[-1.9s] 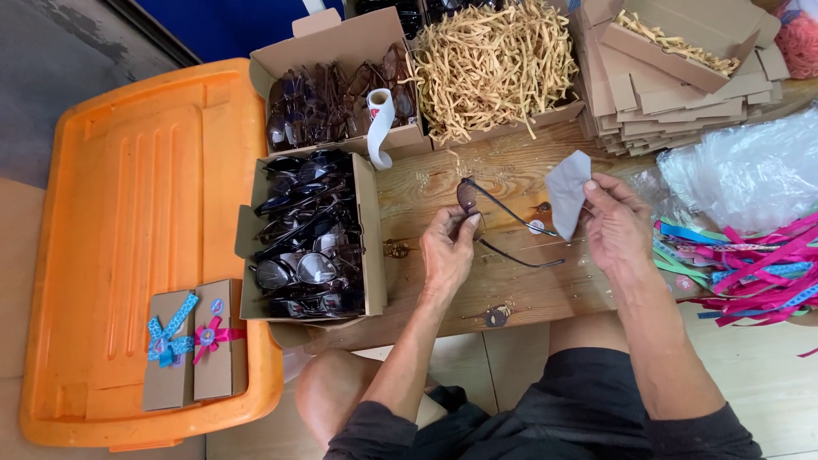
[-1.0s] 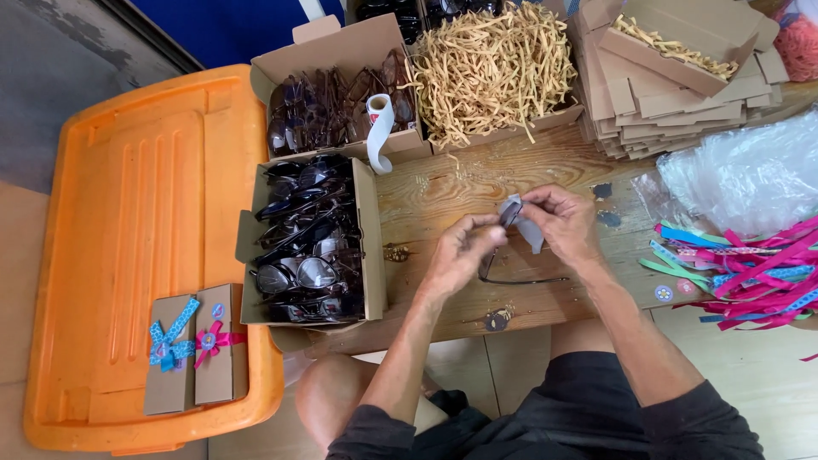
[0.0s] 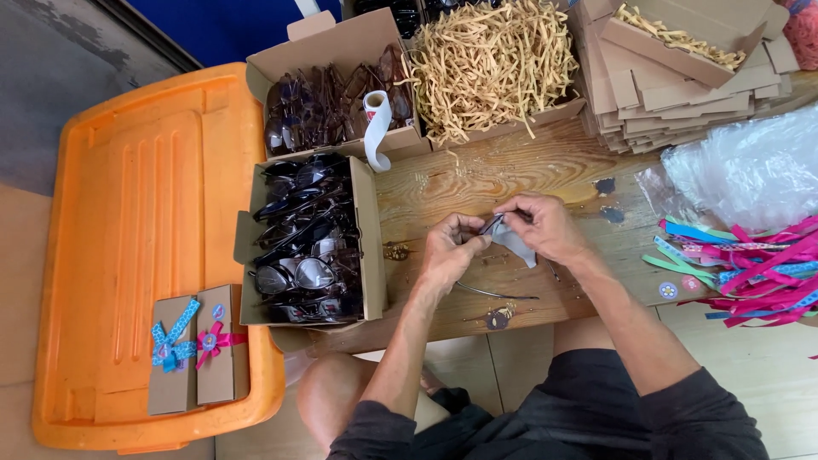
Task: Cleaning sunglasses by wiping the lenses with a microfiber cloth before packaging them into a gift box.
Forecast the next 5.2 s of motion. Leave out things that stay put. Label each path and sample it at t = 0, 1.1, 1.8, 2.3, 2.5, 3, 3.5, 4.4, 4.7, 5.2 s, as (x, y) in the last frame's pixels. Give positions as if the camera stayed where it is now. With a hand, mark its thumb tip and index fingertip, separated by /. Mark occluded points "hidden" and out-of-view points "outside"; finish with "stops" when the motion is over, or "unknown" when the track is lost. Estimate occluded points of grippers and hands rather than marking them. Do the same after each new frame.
right hand: (503, 223)/(495, 217) (499, 210)/(498, 202) (500, 213)/(502, 214) (506, 220)/(502, 211) (502, 220)/(501, 210) (509, 223)/(506, 210) (504, 214)/(505, 208) (506, 222)/(504, 215) (512, 229)/(503, 216) (508, 220)/(509, 200)

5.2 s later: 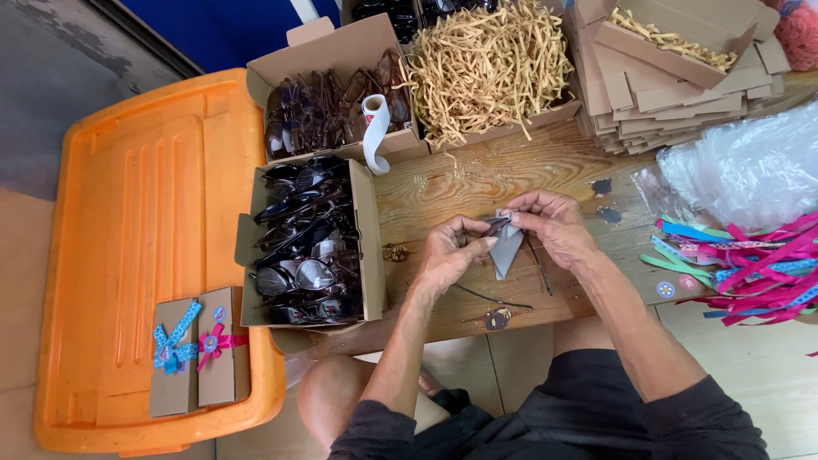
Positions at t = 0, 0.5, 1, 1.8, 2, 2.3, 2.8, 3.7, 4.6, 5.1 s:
thin-framed brown sunglasses: (486, 236) (486, 234) (488, 233) (495, 237) (493, 234) (494, 236) (494, 241) (494, 248) stops
gray microfiber cloth: (506, 244) (502, 238) (516, 209) (514, 224) (515, 229) (526, 226) (507, 228) (515, 254) stops
left hand: (493, 244)/(487, 228) (491, 241)/(486, 224) (494, 240)/(489, 223) (502, 248)/(497, 228) (498, 246)/(493, 226) (498, 249)/(495, 231) (501, 252)/(495, 234) (505, 255)/(501, 235) stops
right hand: (504, 220)/(505, 200) (506, 213)/(507, 191) (527, 196)/(533, 179) (521, 202)/(529, 185) (517, 222)/(514, 209) (537, 216)/(546, 197) (523, 228)/(516, 222) (520, 239)/(513, 226) (519, 240)/(509, 227) (520, 230)/(516, 228)

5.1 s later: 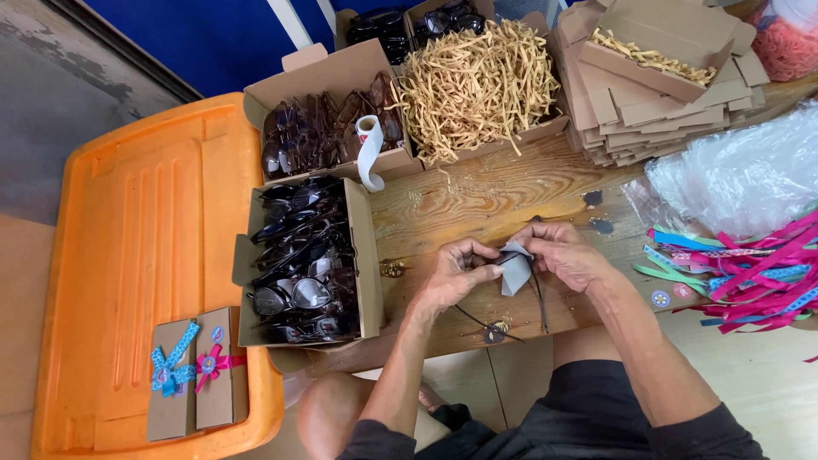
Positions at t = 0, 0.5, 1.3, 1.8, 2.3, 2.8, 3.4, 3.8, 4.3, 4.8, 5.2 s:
thin-framed brown sunglasses: (495, 262) (491, 261) (487, 255) (472, 251) (473, 254) (480, 253) (481, 257) (482, 258) (478, 253) (477, 255) (476, 261)
gray microfiber cloth: (515, 268) (514, 266) (506, 256) (501, 251) (504, 259) (517, 268) (505, 254) (507, 259) (507, 261) stops
left hand: (500, 271)/(497, 251) (499, 267)/(495, 248) (495, 262)/(491, 246) (481, 245)/(473, 235) (486, 250)/(477, 243) (488, 248)/(483, 237) (493, 254)/(486, 238) stops
right hand: (514, 244)/(511, 242) (516, 241)/(515, 234) (512, 247)/(514, 231) (514, 243)/(514, 237) (504, 232)/(499, 240) (519, 247)/(508, 242) (498, 234)/(496, 223) (498, 238)/(496, 230) (498, 236)/(492, 234) (497, 236)/(494, 231) (502, 246)/(504, 241)

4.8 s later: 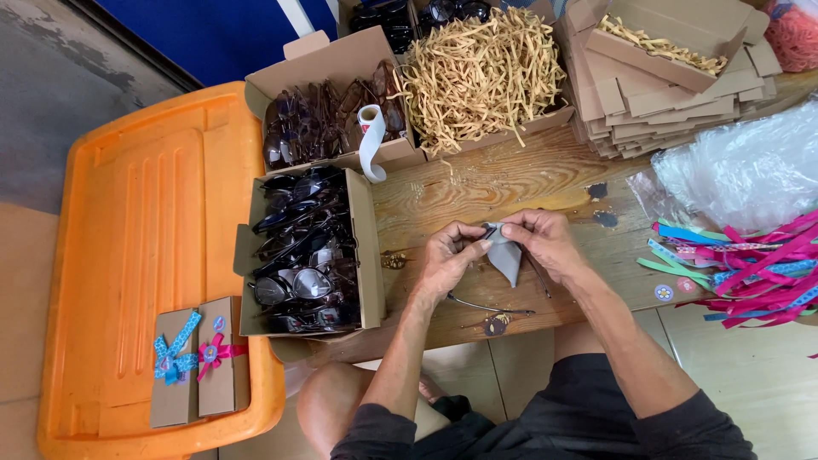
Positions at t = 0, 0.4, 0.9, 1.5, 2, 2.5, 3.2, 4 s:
thin-framed brown sunglasses: (478, 247) (477, 253) (478, 247) (476, 250) (470, 246) (488, 261) (481, 259) (471, 236)
left hand: (488, 247)/(484, 232) (491, 244)/(487, 235) (486, 237)/(481, 228) (488, 240)/(483, 231) (480, 231)/(475, 227) (488, 245)/(488, 232) (476, 240)/(486, 228) (480, 227)/(483, 233)
right hand: (498, 228)/(495, 223) (503, 238)/(505, 233) (523, 230)/(523, 229) (507, 238)/(506, 236) (515, 249)/(516, 242) (508, 232)/(512, 224) (508, 248)/(508, 244) (490, 247)/(493, 239)

